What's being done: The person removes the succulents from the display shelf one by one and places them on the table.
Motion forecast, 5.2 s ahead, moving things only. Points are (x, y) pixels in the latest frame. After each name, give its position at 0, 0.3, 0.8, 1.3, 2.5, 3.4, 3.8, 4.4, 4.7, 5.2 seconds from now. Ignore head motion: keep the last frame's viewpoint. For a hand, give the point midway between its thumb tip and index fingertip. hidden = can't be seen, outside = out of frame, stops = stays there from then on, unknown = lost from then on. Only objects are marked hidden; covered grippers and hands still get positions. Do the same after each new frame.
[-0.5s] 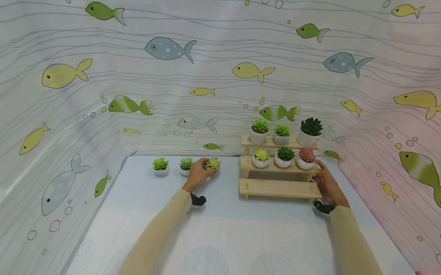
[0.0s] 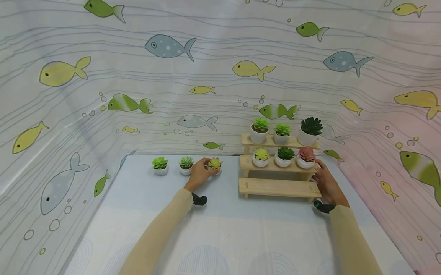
yellow-green succulent in round white pot: (260, 157) (260, 157) (260, 157) (260, 157) (261, 157) (260, 157) (256, 157) (240, 156) (229, 157) (215, 160)
left hand: (212, 166) (211, 163) (218, 156) (233, 152) (258, 157) (260, 156) (254, 156) (238, 156) (228, 157) (213, 160)

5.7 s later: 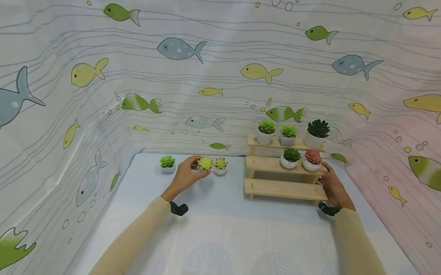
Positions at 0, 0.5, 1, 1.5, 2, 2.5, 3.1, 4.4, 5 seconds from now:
yellow-green succulent in round white pot: (205, 164) (191, 172) (174, 177) (159, 183) stops
left hand: (202, 165) (189, 171) (171, 176) (155, 182) (153, 185) (154, 185) (156, 181) (199, 157) (223, 155)

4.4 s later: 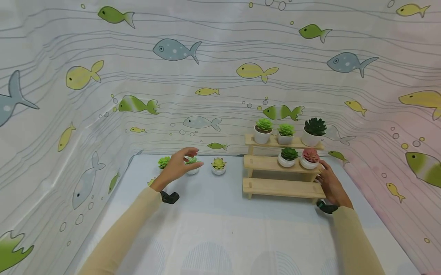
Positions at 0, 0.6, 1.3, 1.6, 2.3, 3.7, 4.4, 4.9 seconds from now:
dark green succulent in round white pot: (288, 157) (288, 157) (288, 157) (288, 157) (288, 157) (288, 157) (283, 156) (272, 155)
left hand: (196, 157) (221, 155) (248, 158) (257, 160) (273, 157) (287, 157) (282, 157) (272, 155)

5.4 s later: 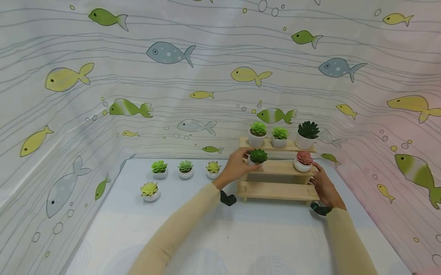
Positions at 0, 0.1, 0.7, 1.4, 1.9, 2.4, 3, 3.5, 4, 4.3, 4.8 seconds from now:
dark green succulent in round white pot: (257, 157) (256, 158) (242, 159) (223, 162) (208, 167) (195, 175) (185, 183) (180, 188) stops
left hand: (255, 158) (254, 159) (240, 160) (221, 162) (206, 168) (193, 175) (182, 183) (178, 189) stops

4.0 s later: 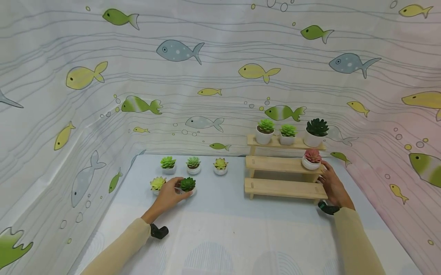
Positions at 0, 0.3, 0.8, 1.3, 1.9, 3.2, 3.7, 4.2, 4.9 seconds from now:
left hand: (184, 187) (184, 187) (185, 186) (192, 177) (212, 164) (276, 157) (285, 158) (296, 160) (310, 160)

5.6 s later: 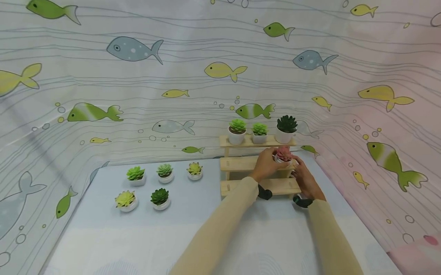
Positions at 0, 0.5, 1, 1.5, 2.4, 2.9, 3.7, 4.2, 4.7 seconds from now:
pink succulent in white pot: (283, 155) (278, 156) (265, 156) (252, 158) (227, 163) (214, 170) (196, 180) (191, 185) (194, 187)
left hand: (283, 158) (278, 159) (266, 157) (251, 160) (226, 166) (212, 173) (194, 183) (188, 188) (192, 191)

